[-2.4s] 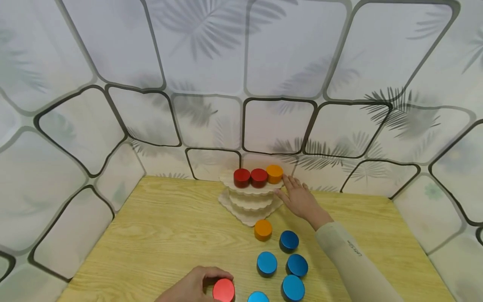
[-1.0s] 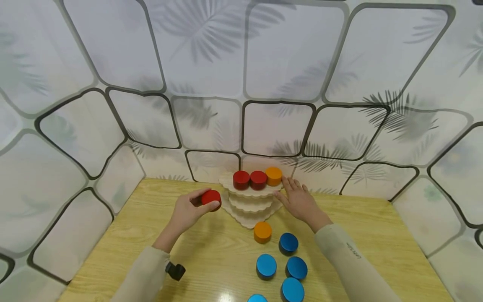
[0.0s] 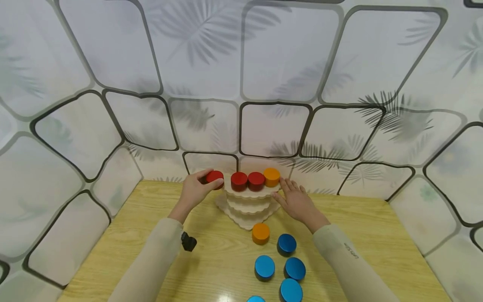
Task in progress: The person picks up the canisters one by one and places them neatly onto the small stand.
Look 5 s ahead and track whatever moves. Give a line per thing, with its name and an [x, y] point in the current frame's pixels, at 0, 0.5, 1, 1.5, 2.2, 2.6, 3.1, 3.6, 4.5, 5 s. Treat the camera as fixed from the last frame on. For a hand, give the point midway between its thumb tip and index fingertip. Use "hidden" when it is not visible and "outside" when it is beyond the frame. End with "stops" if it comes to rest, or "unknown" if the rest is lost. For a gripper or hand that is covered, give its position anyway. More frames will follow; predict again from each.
red round canister: [215, 179] [218, 178] [219, 177] [223, 176] stops
left hand: [217, 174] [221, 174] [222, 172] [226, 172] [226, 171] [227, 170] [227, 170] [219, 170] [232, 209] [248, 224]

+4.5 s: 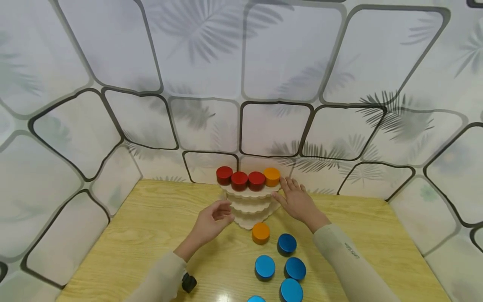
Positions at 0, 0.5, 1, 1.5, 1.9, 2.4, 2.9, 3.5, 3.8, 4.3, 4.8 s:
orange round canister: [260, 233] [260, 233] [260, 233] [262, 234] [265, 234] [266, 234] [267, 235] [265, 223] [262, 218] [260, 213] [260, 210]
left hand: [232, 209] [248, 224] [255, 226] [259, 229] [263, 229] [268, 229] [268, 232] [267, 221] [264, 215] [262, 210] [262, 208]

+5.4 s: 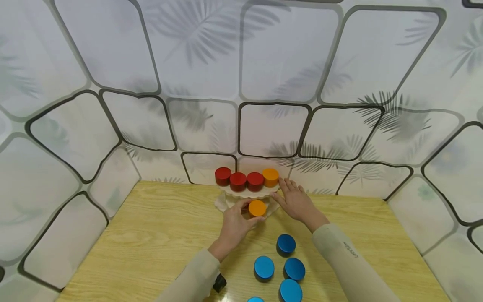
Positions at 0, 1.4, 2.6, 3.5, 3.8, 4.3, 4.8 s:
left hand: [260, 209] [257, 207] [257, 205] [256, 205] [255, 204] [255, 211] [257, 233]

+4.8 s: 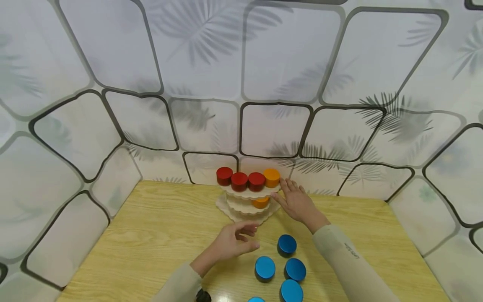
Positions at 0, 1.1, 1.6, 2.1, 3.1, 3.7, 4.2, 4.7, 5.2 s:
blue round canister: [265, 268] [265, 268] [265, 268] [265, 268] [255, 241] [245, 222] [242, 212] [243, 208] [243, 206]
left hand: [259, 233] [266, 259] [267, 262] [266, 265] [255, 239] [247, 220] [245, 211] [245, 206] [244, 205]

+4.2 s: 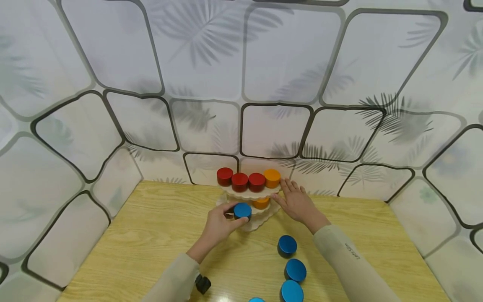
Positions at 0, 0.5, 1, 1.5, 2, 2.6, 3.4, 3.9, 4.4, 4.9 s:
blue round canister: [242, 212] [243, 208] [244, 207] stops
left hand: [245, 211] [245, 207] [244, 205] [243, 204] [242, 204] [243, 203] [244, 202] [243, 202] [241, 211] [247, 233]

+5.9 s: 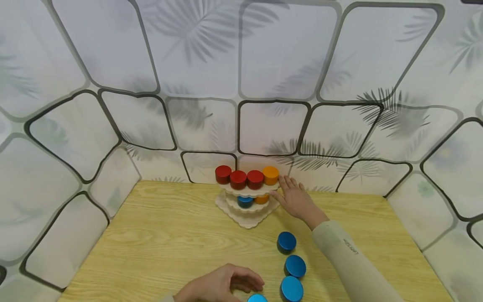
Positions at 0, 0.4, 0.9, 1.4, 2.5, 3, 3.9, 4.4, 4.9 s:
blue round canister: [257, 299] [257, 299] [258, 298] [258, 298] [240, 244] [234, 227] [225, 207] [226, 202] [228, 200]
left hand: [257, 289] [259, 296] [259, 298] [260, 297] [241, 241] [235, 225] [225, 204] [226, 200] [228, 197]

